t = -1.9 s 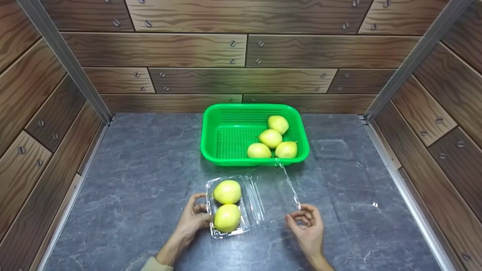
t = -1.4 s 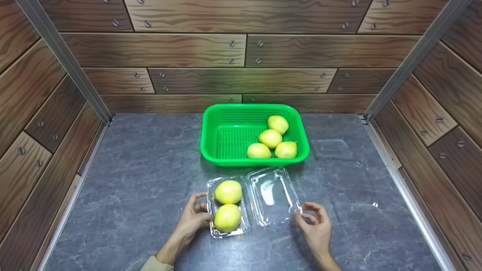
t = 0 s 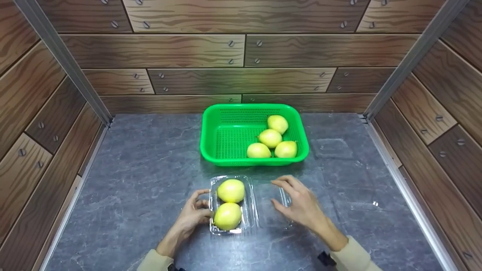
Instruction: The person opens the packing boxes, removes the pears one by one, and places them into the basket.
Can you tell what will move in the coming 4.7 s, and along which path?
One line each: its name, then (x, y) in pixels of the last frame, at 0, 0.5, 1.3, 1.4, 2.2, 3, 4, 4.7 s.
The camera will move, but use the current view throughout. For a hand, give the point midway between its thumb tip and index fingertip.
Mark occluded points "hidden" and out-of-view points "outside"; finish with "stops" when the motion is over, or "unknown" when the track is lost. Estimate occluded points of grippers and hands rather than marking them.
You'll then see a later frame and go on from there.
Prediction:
yellow pear: (231, 191) (231, 191) (231, 191) (231, 191) (230, 192) (230, 192) (235, 180) (237, 155)
right hand: (277, 194) (255, 189) (241, 193) (240, 194) (236, 198) (236, 198) (242, 188) (245, 163)

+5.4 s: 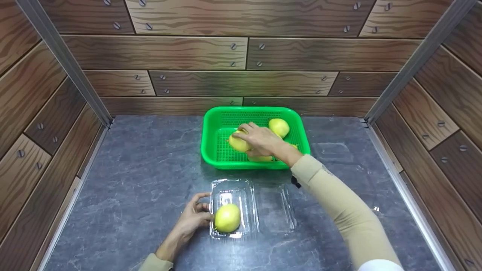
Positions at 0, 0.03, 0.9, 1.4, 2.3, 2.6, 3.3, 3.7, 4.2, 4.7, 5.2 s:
right hand: (247, 148) (247, 148) (246, 144) (246, 146) (244, 145) (243, 141) (236, 145) (234, 157) (235, 180) (237, 200) (236, 215)

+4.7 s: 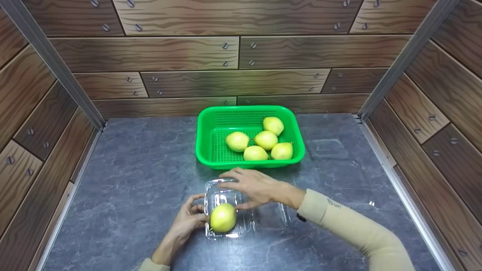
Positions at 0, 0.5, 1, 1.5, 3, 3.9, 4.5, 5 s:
yellow pear: (223, 218) (223, 218) (223, 218) (223, 219) (225, 217) (227, 201) (227, 186) (227, 169)
right hand: (233, 200) (233, 214) (231, 221) (229, 223) (230, 223) (234, 208) (233, 193) (233, 176)

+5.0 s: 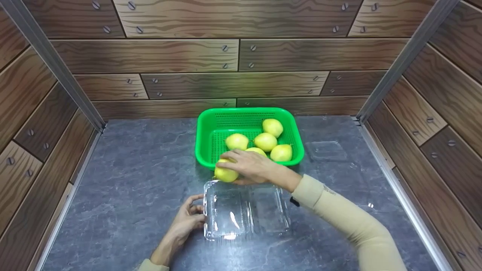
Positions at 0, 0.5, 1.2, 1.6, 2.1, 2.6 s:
yellow pear: (227, 170) (227, 155) (228, 149) (228, 151) stops
right hand: (232, 178) (233, 163) (233, 156) stops

